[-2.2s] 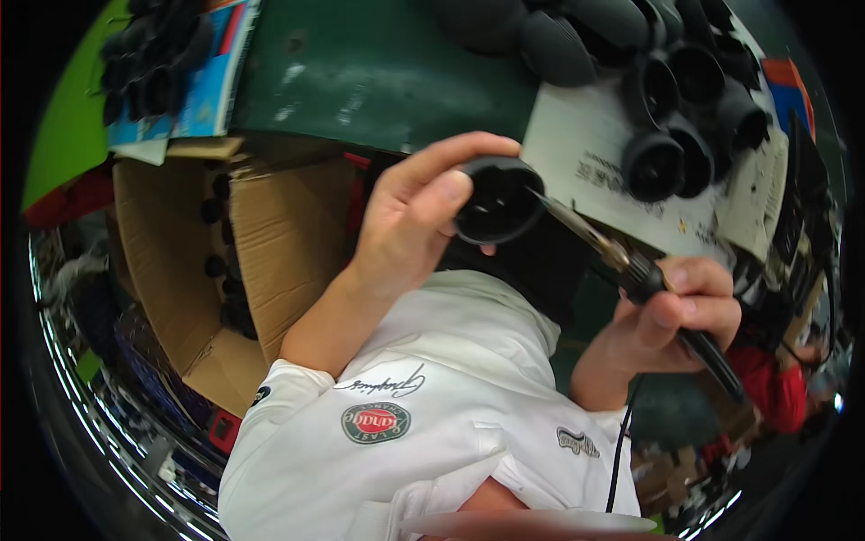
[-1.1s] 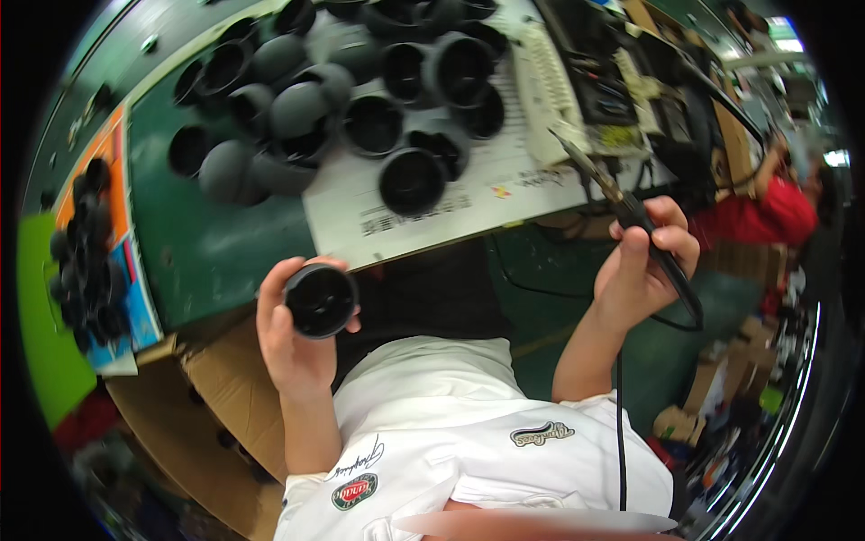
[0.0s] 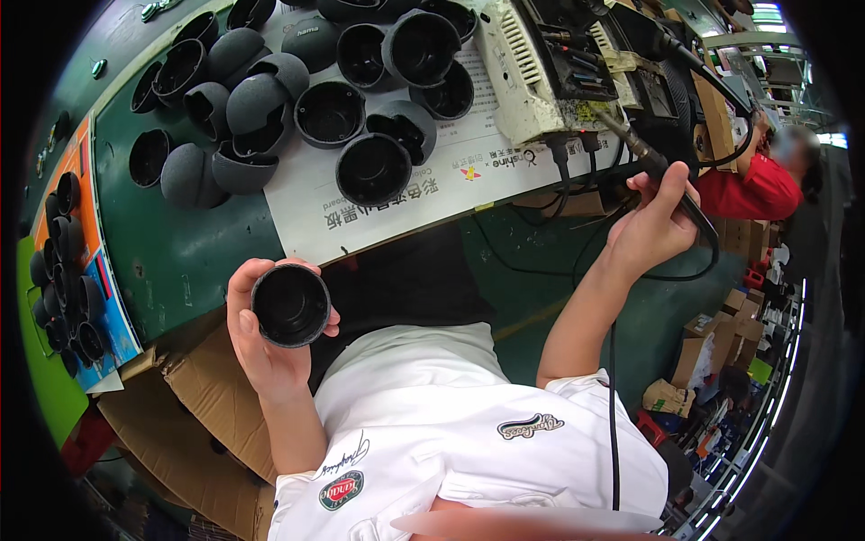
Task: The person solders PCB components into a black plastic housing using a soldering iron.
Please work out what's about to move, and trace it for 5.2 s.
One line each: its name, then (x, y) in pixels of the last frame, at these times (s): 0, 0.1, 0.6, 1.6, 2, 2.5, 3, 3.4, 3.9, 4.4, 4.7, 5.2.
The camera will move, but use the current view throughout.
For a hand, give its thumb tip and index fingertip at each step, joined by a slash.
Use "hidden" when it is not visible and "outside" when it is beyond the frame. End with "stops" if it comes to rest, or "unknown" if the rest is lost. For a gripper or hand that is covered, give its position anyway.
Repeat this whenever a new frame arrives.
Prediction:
soldering iron: (651, 162) (653, 168) (558, 210) (380, 260) (460, 220) (421, 265) (389, 267) (383, 261) (383, 261) (414, 253) (430, 257) (391, 261)
black plastic dome housing: (291, 304) (284, 309) (279, 291) (268, 306) (271, 301) (276, 289) (284, 293) (284, 294) (287, 295) (270, 298) (268, 284) (269, 291)
left hand: (240, 311)/(268, 254) (234, 315)/(262, 258) (242, 301)/(257, 247) (236, 305)/(267, 247) (270, 311)/(277, 234) (252, 310)/(263, 240) (261, 311)/(278, 241) (261, 314)/(282, 242) (265, 312)/(285, 244) (262, 329)/(267, 238) (293, 329)/(254, 240) (266, 313)/(245, 257)
right hand: (676, 164)/(671, 170) (678, 173)/(672, 179) (601, 225)/(598, 198) (390, 281)/(445, 239) (494, 233)/(508, 200) (431, 294)/(485, 244) (390, 298)/(447, 255) (382, 290)/(440, 251) (383, 276)/(439, 250) (429, 267)/(475, 230) (452, 284)/(493, 233) (395, 277)/(459, 248)

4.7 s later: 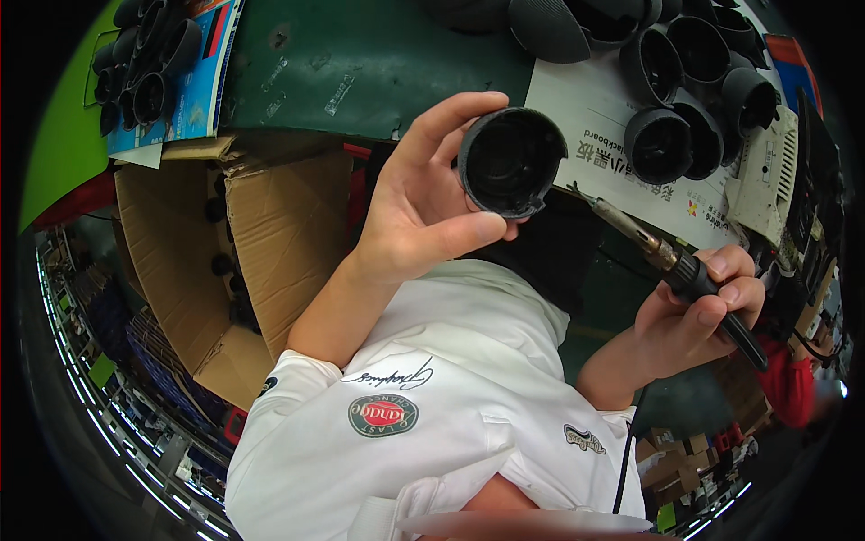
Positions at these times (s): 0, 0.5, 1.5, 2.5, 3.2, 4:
soldering iron: (679, 268) (666, 250) (656, 240) (675, 262) (665, 248) (665, 252)
black plastic dome housing: (512, 162) (515, 173) (517, 180) hidden hidden hidden
black plastic dome housing: outside outside outside outside outside (373, 88)
left hand: (497, 230)/(493, 99) (470, 188)/(486, 110) (477, 198)/(494, 122) unknown
right hand: (709, 316)/(722, 288) (682, 277)/(717, 288) (666, 260)/(706, 275) (704, 286)/(703, 272) (696, 264)/(692, 255) (689, 253)/(687, 258)

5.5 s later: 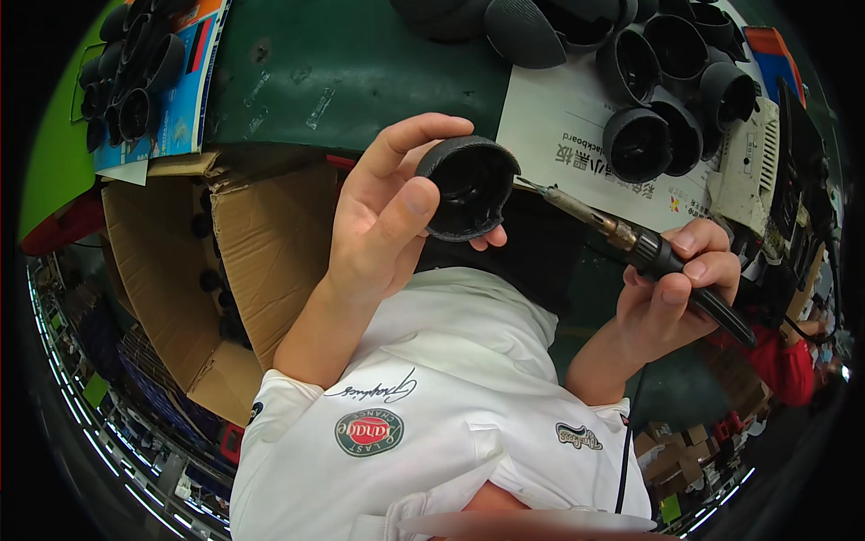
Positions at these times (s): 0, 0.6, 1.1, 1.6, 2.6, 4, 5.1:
soldering iron: (643, 250) (639, 256) (627, 238) (615, 227) (652, 250) (621, 229) (630, 246)
left hand: (414, 174)/(460, 115) (420, 171)/(463, 115) (429, 171)/(464, 113) (427, 168)/(463, 113) (417, 207)/(464, 113) (445, 204)/(452, 113) (439, 211)/(474, 113)
right hand: (671, 289)/(693, 267) (663, 291)/(687, 278) (628, 268)/(675, 268) (608, 252)/(663, 254) (693, 278)/(696, 268) (613, 252)/(668, 258) (617, 285)/(680, 282)

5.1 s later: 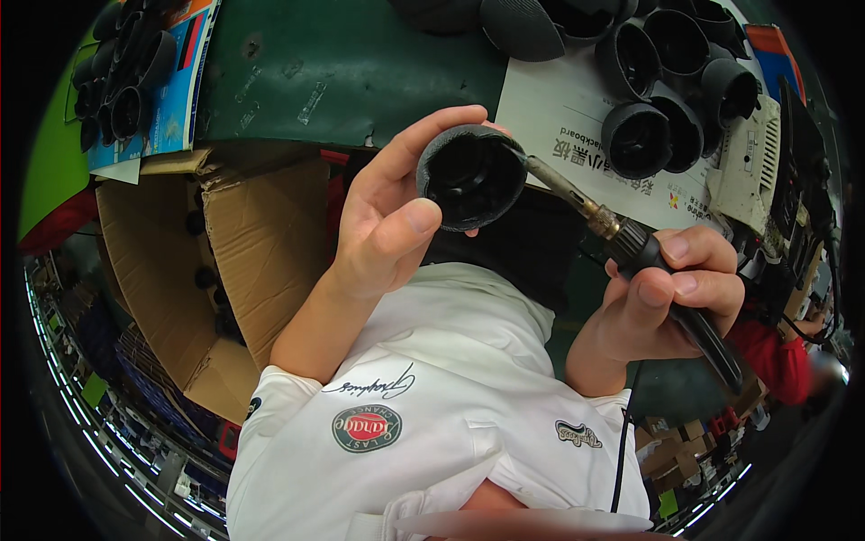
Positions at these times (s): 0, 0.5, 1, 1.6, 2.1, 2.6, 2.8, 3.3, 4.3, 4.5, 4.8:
soldering iron: (629, 243) (621, 239) (643, 257) (621, 241) (613, 233) (611, 225) (608, 226) (610, 229) (625, 253) (641, 253) (632, 259)
black plastic dome housing: (472, 177) (465, 177) (454, 162) (460, 176) (461, 175) (461, 173) (460, 173) (460, 174) (440, 166) (415, 178) (402, 187)
left hand: (432, 206)/(468, 106) (429, 208)/(464, 103) (430, 200)/(427, 89) (431, 192)/(452, 105) (434, 192)/(454, 107) (431, 188)/(454, 106) (428, 188)/(451, 107) (426, 192)/(447, 107) (392, 168)/(429, 93) (428, 171)/(441, 117) (439, 166)/(438, 127)
right hand: (616, 283)/(680, 280) (611, 269)/(666, 278) (674, 299)/(686, 273) (611, 277)/(671, 276) (600, 269)/(662, 269) (608, 248)/(662, 255) (609, 244)/(662, 255) (611, 237)/(657, 253) (651, 277)/(677, 275) (685, 295)/(679, 271) (668, 293)/(674, 272)

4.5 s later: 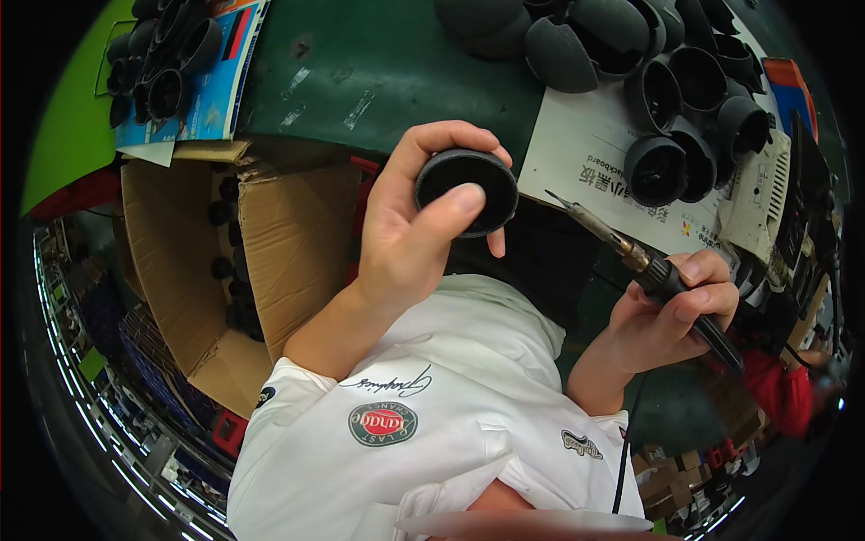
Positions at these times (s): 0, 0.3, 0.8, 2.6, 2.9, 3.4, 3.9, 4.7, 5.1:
soldering iron: (654, 273) (646, 279) (648, 280) (613, 246) (645, 275) (715, 272) (745, 311) (776, 323) (749, 333)
black plastic dome housing: (466, 191) (464, 191) (462, 190) (487, 182) (391, 92) outside outside outside hidden
left hand: (470, 185)/(484, 136) (479, 182)/(480, 146) (472, 180)/(479, 147) (428, 146)/(494, 122) (318, 61)/(373, 7) unknown
right hand: (691, 311)/(687, 291) (676, 310)/(683, 293) (676, 308)/(682, 292) (598, 263)/(653, 275) (658, 310)/(681, 289) (720, 296)/(732, 293) (742, 322)/(750, 334) (777, 340)/(778, 346) (757, 369)/(756, 358)

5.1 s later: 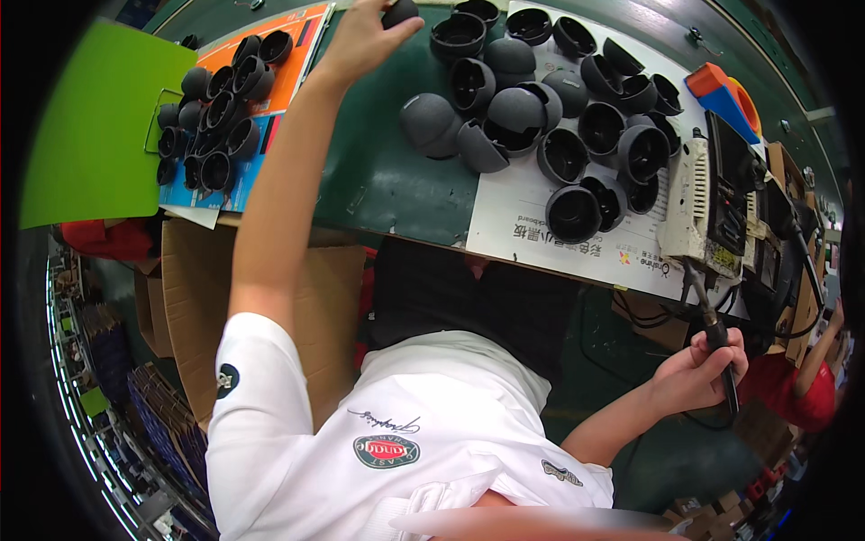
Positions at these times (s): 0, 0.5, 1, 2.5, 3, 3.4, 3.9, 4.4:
soldering iron: (714, 329) (576, 278) (560, 268) (546, 266) (549, 265) (556, 277) (546, 266) (544, 274)
black plastic dome housing: (400, 15) (361, 192) (374, 197) (458, 252) stops
left hand: (432, 22)/outside (381, 197)/(349, 168) (397, 209)/(389, 177) (422, 223)/(461, 207) (428, 229)/(464, 209) (421, 224)/(462, 208) stops
right hand: (730, 357)/(730, 351) (587, 295)/(610, 277) (578, 277)/(590, 258) (535, 293)/(585, 285) (541, 282)/(588, 279) (552, 290)/(595, 289) (544, 277)/(588, 280) (539, 287)/(583, 288)

